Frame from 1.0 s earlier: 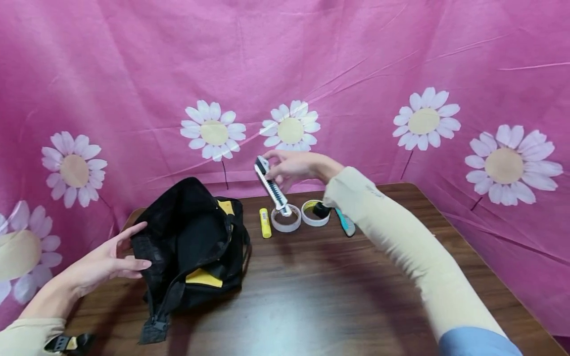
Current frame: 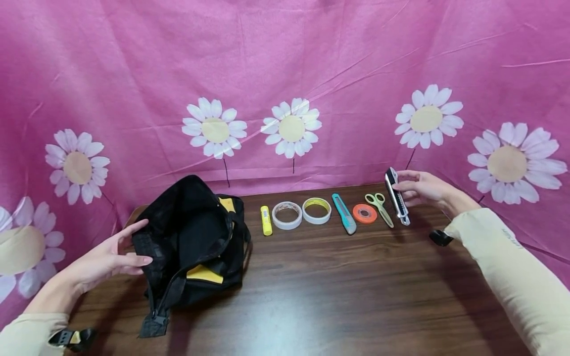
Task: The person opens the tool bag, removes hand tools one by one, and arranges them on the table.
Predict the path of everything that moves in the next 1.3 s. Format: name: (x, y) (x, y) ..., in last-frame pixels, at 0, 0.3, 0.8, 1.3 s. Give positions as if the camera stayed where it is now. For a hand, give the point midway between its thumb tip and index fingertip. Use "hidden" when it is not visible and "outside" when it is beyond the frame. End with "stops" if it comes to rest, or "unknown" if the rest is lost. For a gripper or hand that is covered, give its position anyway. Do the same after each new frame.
black and white utility knife: (397, 197) (406, 210) (406, 215) hidden
right hand: (402, 182) (410, 197) (411, 203) unknown

